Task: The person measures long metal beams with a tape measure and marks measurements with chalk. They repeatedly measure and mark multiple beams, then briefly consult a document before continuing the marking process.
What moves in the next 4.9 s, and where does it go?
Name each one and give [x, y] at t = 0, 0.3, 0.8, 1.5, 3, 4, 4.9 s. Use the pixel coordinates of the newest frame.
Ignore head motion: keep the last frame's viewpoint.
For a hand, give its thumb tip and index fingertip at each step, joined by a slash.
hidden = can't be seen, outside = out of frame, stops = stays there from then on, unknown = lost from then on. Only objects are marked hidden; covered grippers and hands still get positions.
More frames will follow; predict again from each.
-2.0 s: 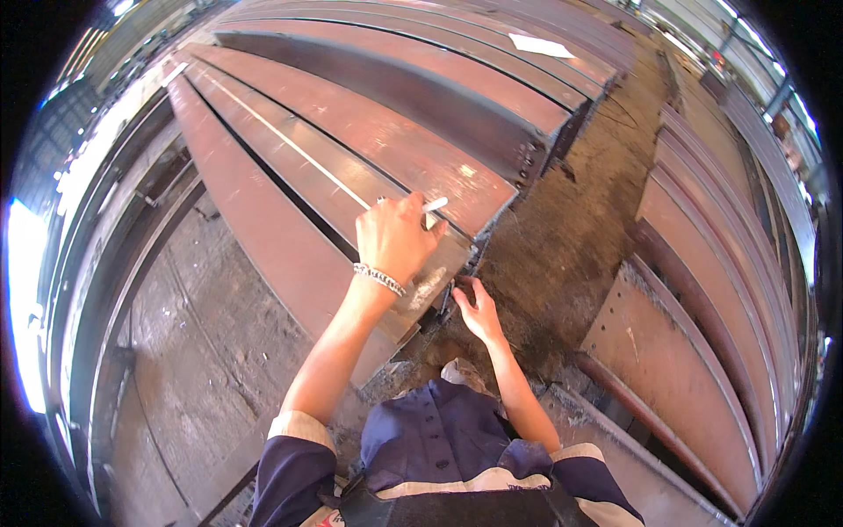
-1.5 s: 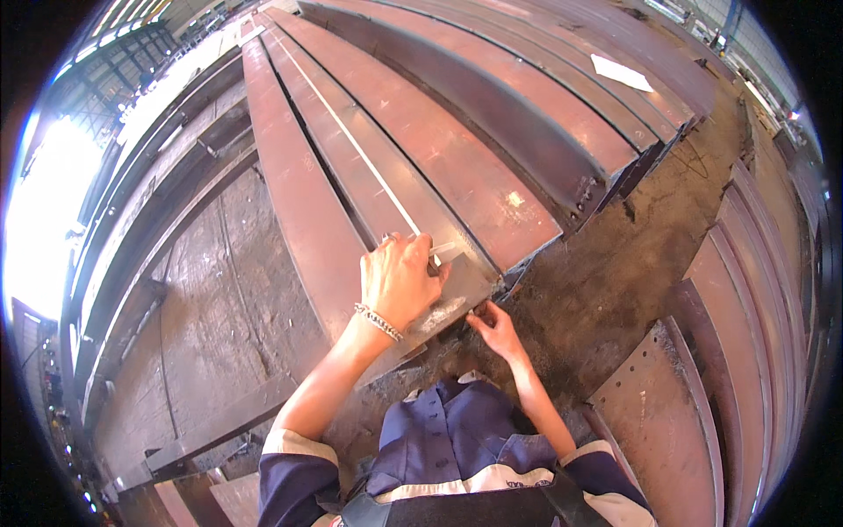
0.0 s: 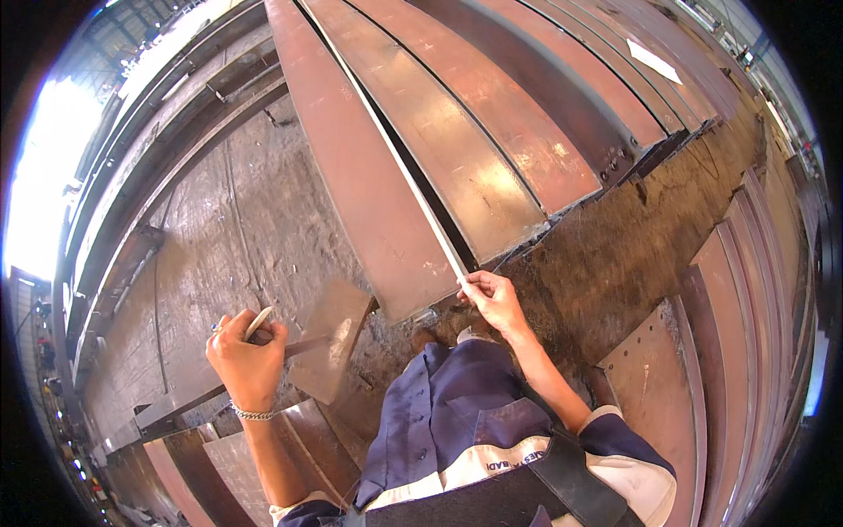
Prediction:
white chalk stick: [258, 321] [251, 326] [280, 304] [349, 272] [271, 361] [239, 415] [210, 305]
steel plate with handle: [331, 340] [327, 343] [345, 326] [395, 305] [407, 294] stops
long white measuring tape: [391, 148] [374, 159] [365, 156] [350, 126] [344, 108] stops
left hand: [269, 323]/[262, 331] [261, 329]/[254, 337] [289, 308]/[278, 317] [356, 279]/[343, 284] [282, 345]/[288, 361] [238, 410]/[250, 407] [209, 306]/[215, 303]
right hand: [464, 285]/[460, 283] [442, 302]/[441, 292] [432, 306]/[433, 295] [439, 307]/[437, 293] [438, 242]/[429, 239] [259, 339]/[256, 331] [214, 287]/[219, 282]

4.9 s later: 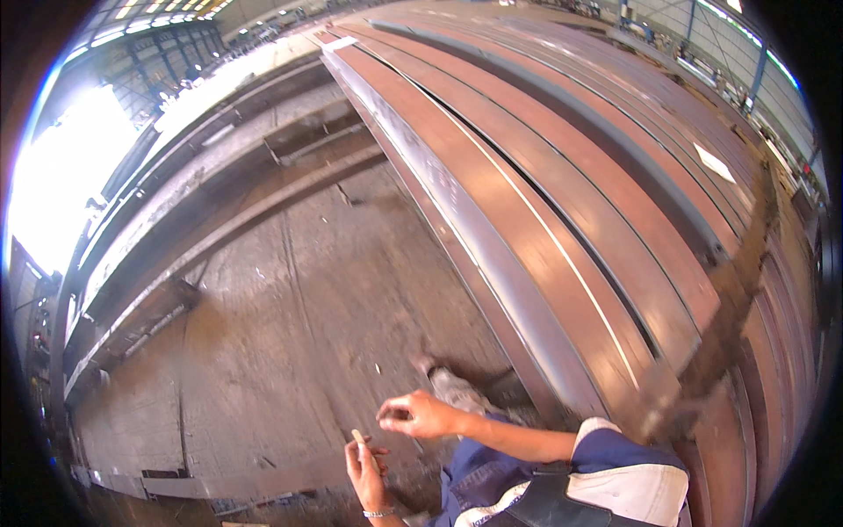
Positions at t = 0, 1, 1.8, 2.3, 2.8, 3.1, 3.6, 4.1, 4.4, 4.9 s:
white chalk stick: [358, 440] [368, 216] [355, 176] [351, 161] [349, 144] [348, 135] [347, 122] [342, 92] [340, 77] [337, 56]
left hand: [359, 443]/[365, 437] [303, 346]/[306, 360] [262, 269]/[265, 280] [263, 209]/[267, 215] [267, 201]/[270, 207] [278, 181]/[280, 186] [284, 151]/[286, 153] [281, 144]/[281, 147] [282, 134]/[283, 136] [286, 106]/[288, 108]
right hand: [383, 424]/[381, 415] [365, 215]/[367, 222] [359, 214]/[363, 219] [352, 156]/[351, 164] [363, 182]/[369, 187] [355, 160]/[360, 165] [348, 119]/[347, 123] [331, 152]/[331, 156] [343, 118]/[346, 121] [335, 55]/[336, 57]

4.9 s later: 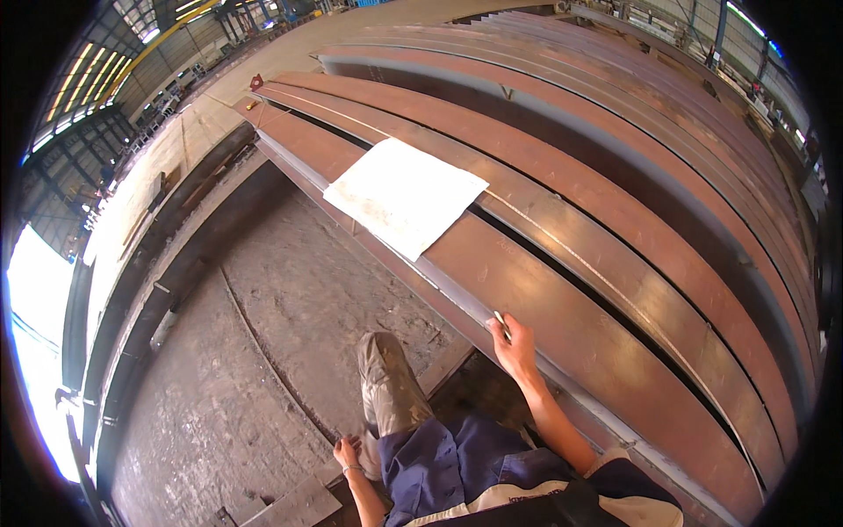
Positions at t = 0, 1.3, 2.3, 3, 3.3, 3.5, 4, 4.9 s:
white chalk stick: [502, 324] [478, 241] [466, 242] stops
left hand: [342, 433]/[348, 433] [340, 175]/[338, 176] [338, 165]/[335, 168] stops
right hand: [493, 320]/[494, 323] [468, 233]/[479, 240] [462, 232]/[469, 234] stops

